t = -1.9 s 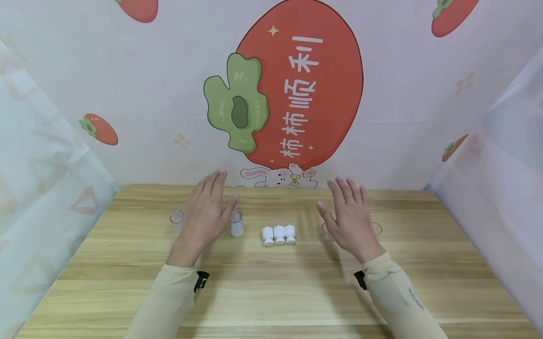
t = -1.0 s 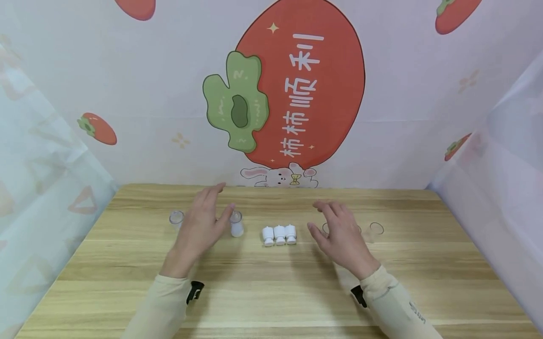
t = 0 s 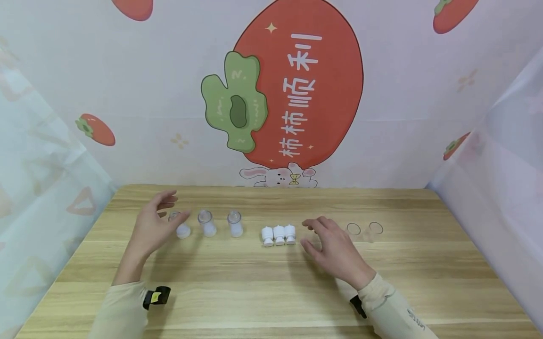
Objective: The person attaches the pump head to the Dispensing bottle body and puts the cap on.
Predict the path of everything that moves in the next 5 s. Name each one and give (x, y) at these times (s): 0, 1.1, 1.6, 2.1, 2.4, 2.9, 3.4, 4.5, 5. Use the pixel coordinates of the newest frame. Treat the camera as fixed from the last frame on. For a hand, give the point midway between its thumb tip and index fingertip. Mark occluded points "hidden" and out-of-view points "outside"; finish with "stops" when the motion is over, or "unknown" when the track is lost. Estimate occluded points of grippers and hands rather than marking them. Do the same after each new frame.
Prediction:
clear bottle body: (181, 227) (179, 222) (179, 223) (178, 221) (175, 216) (185, 211) (199, 211) (213, 217) (222, 220)
left hand: (177, 201) (180, 225) (178, 225) (177, 222) (174, 217) (184, 212) (199, 213) (214, 220) (223, 223)
right hand: (299, 235) (294, 241) (294, 240) (292, 239) (290, 237) (288, 233) stops

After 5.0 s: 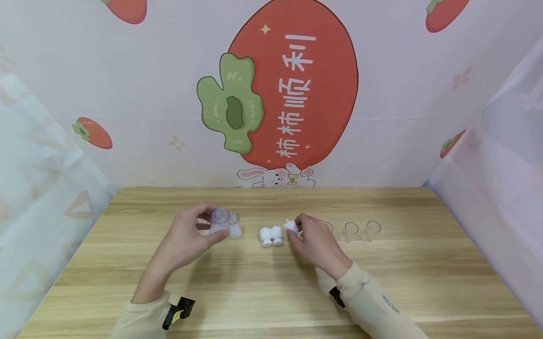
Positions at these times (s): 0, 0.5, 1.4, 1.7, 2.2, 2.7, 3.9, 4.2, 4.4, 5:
clear bottle body: (219, 220) (228, 223) (243, 228) (247, 231) (249, 235) (252, 237) (253, 237) (253, 237) (255, 238) (258, 241)
left hand: (221, 224) (230, 226) (244, 231) (247, 237) (248, 240) (251, 242) (251, 241) (251, 242) (253, 243) (256, 246)

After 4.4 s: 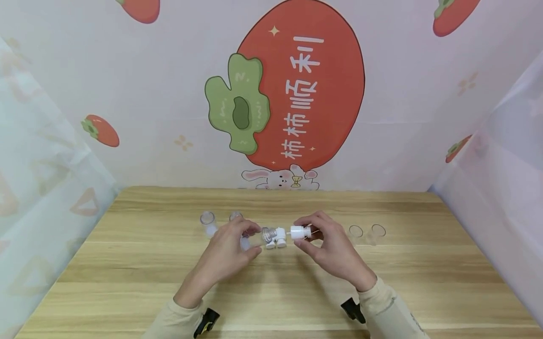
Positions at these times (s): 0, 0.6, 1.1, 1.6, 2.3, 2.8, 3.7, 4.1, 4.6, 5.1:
clear bottle body: (259, 238) (262, 241) (267, 245) (266, 248) (267, 248) (265, 246) (265, 241) stops
white pump head: (300, 233) (296, 236) (293, 239) (290, 242) (291, 243) (288, 242) (288, 238) stops
left hand: (256, 243) (260, 247) (264, 249) (266, 252) (267, 252) (265, 251) (265, 243) stops
right hand: (291, 236) (287, 240) (284, 243) (282, 246) (281, 245) stops

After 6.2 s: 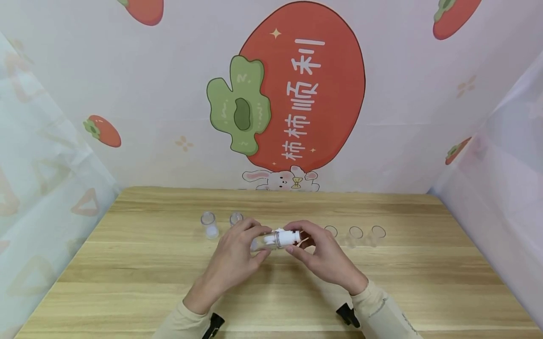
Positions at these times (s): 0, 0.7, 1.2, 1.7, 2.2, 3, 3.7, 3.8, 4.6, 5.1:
right hand: (280, 241) (280, 240) (280, 241) (281, 240) (281, 242) (280, 241) (280, 242) (281, 242) (298, 234) (321, 227)

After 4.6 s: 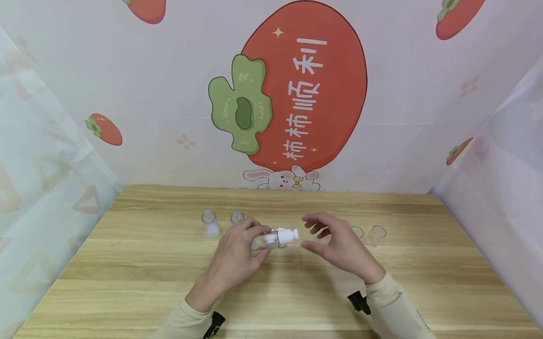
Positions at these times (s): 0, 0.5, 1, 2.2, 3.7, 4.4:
clear plastic cap: (331, 233) (331, 233) (330, 235) (328, 228) (316, 221) (314, 220)
right hand: (298, 234) (322, 226) (322, 231) (320, 228) (315, 218) (313, 218)

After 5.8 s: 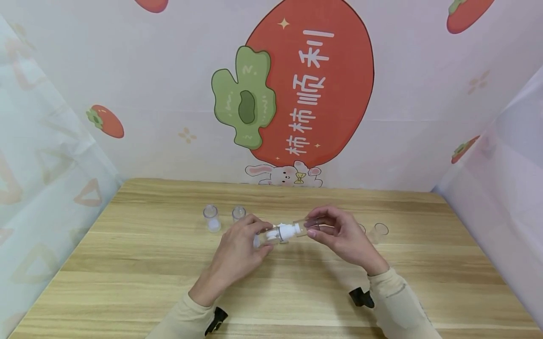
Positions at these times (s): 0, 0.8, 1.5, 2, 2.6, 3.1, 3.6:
clear plastic cap: (306, 226) (298, 233) stops
right hand: (304, 227) (295, 234) stops

